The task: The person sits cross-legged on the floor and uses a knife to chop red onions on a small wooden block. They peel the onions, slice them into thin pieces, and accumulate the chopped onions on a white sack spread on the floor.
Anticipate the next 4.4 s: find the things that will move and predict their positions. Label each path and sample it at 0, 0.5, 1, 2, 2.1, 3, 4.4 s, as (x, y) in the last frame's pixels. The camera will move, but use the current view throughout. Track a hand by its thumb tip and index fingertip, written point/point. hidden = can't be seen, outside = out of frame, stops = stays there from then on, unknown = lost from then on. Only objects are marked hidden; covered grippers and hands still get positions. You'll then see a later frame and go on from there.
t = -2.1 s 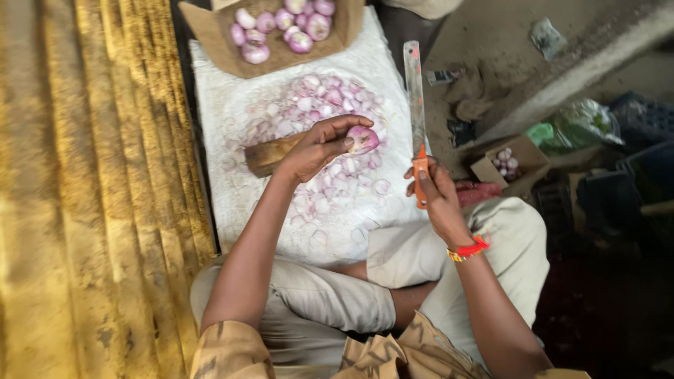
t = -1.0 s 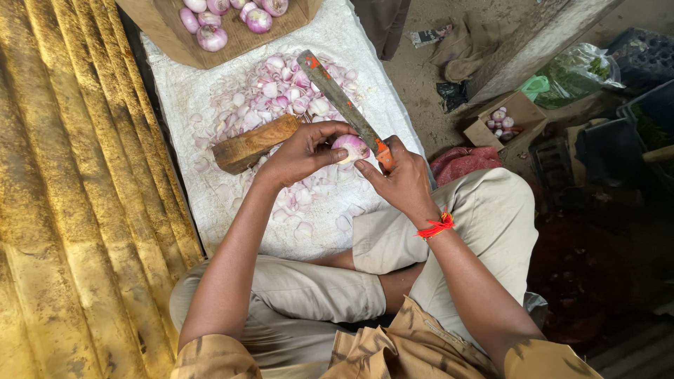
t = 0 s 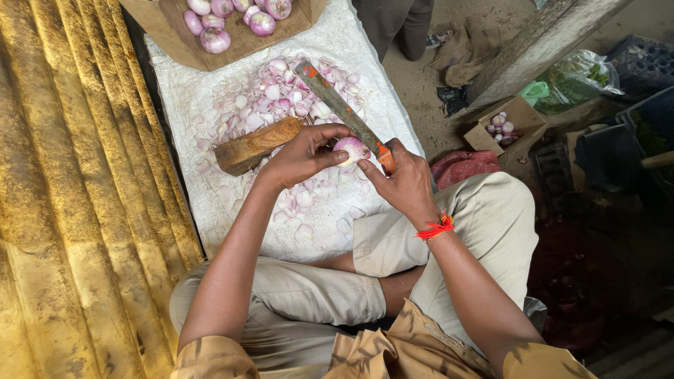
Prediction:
knife with orange handle: (347, 113) (353, 108) (345, 116) (341, 122) (341, 121) (337, 129) (362, 106)
right hand: (359, 162)/(386, 155) (363, 159)/(390, 155) (363, 158)/(387, 154) (364, 159)/(388, 158) (363, 158)/(388, 158) (366, 159)/(390, 160) (388, 141)/(400, 153)

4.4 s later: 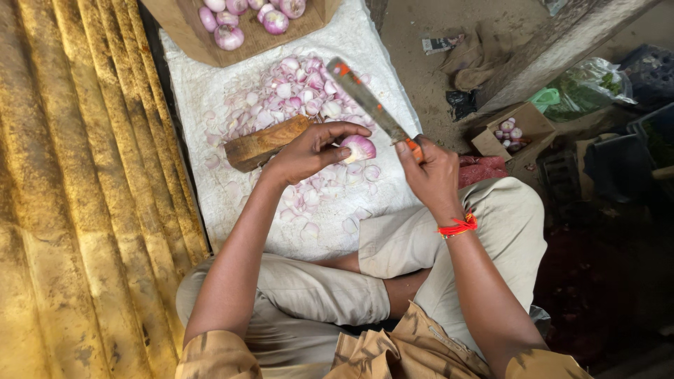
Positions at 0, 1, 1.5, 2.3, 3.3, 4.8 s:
knife with orange handle: (375, 107) (532, 43) (546, 38) (311, 129) (291, 154) (294, 159)
peeled red onion: (357, 148) (323, 123) (262, 118) (263, 139) (264, 135) (268, 132)
left hand: (350, 155)/(367, 134) (318, 129)/(327, 108) (259, 129)/(267, 108) (267, 153)/(257, 132) (265, 143)/(259, 132) (263, 140)/(264, 129)
right hand: (400, 144)/(412, 156) (516, 96)/(528, 105) (517, 94)/(520, 99) (339, 172)/(338, 167) (315, 183)/(325, 180) (308, 179)/(319, 180)

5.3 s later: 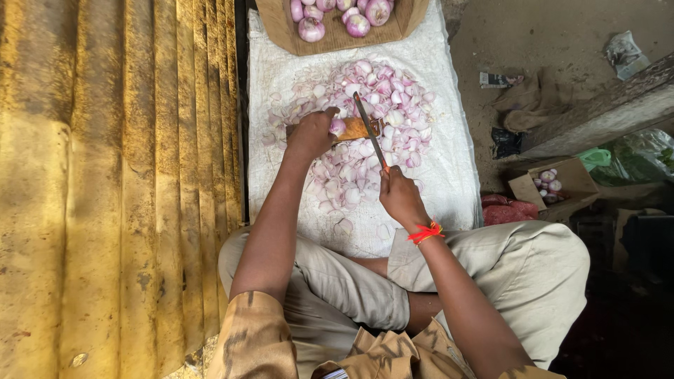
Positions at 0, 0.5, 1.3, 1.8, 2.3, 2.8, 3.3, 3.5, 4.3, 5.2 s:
knife with orange handle: (372, 136) (362, 147) (364, 152) (361, 153) (359, 152) (357, 149) (358, 153) (357, 149) (353, 150) (352, 150)
left hand: (328, 135)/(336, 112) (327, 133)/(335, 118) (329, 126)/(336, 124) (328, 124)/(334, 124) (327, 126)/(331, 124) stops
right hand: (382, 173)/(387, 175) (377, 185)/(386, 189) (375, 185)/(385, 191) (375, 187)/(385, 194) (374, 183)/(385, 190) (372, 178)/(383, 182) (369, 177)/(379, 181) (371, 181)/(382, 184) stops

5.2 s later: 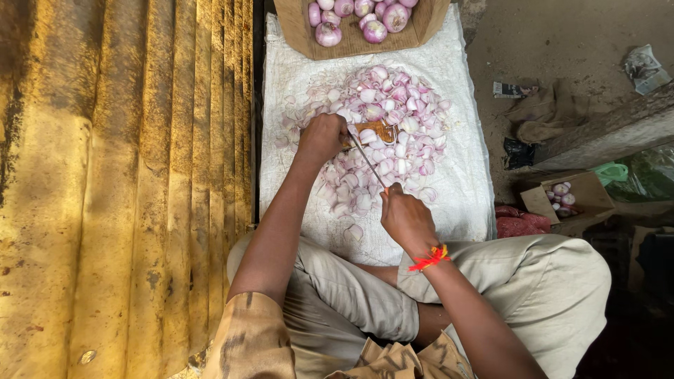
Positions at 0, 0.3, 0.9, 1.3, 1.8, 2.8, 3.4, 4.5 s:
left hand: (339, 139)/(343, 135) (340, 139)/(342, 135) (349, 147)/(353, 132) (352, 145)/(350, 132) (339, 135)/(345, 131) stops

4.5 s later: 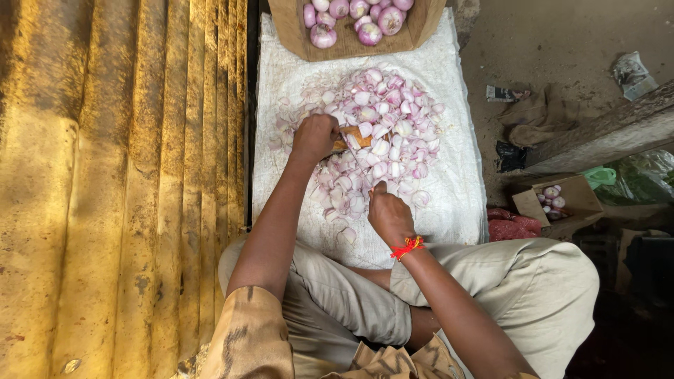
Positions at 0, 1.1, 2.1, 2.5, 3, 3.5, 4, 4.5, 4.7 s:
knife with orange handle: (359, 164) (351, 184) (384, 135) (393, 134) (380, 144) (377, 155) (376, 159) (376, 156) (373, 154)
red onion piece: hidden hidden (342, 98) (347, 131) (352, 130) (356, 135) stops
left hand: (333, 135)/(335, 133) (375, 130)/(380, 108) (352, 104)/(353, 98) (349, 142)/(349, 123) (349, 138)/(351, 123) (349, 139)/(356, 130) (345, 133)/(351, 131) stops
right hand: (371, 192)/(381, 195) (362, 198)/(371, 197) (401, 175)/(407, 177) (403, 173)/(409, 178) (393, 183)/(400, 188) (387, 189)/(396, 195) (385, 187)/(395, 193) (383, 188)/(393, 195) (382, 181)/(391, 189)

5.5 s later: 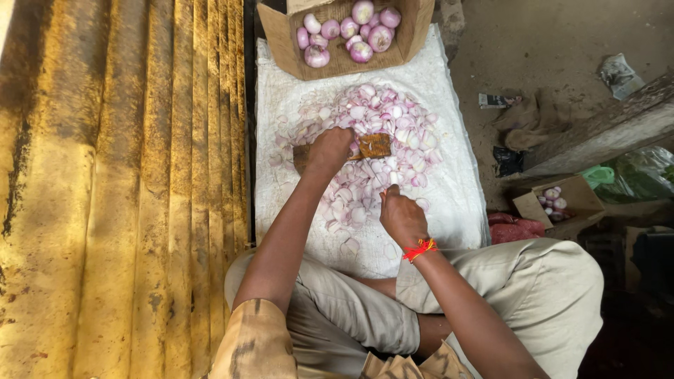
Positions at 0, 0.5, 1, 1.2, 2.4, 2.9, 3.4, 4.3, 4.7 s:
knife with orange handle: (372, 171) (369, 165) (370, 168) (367, 170) (371, 170) (381, 157) (378, 168) (372, 168) (371, 168)
right hand: (382, 193)/(394, 198) (384, 195)/(395, 200) (384, 197)/(396, 202) (379, 196)/(391, 200) (381, 199)/(391, 205) (397, 195)/(406, 199) (388, 199)/(399, 205) stops

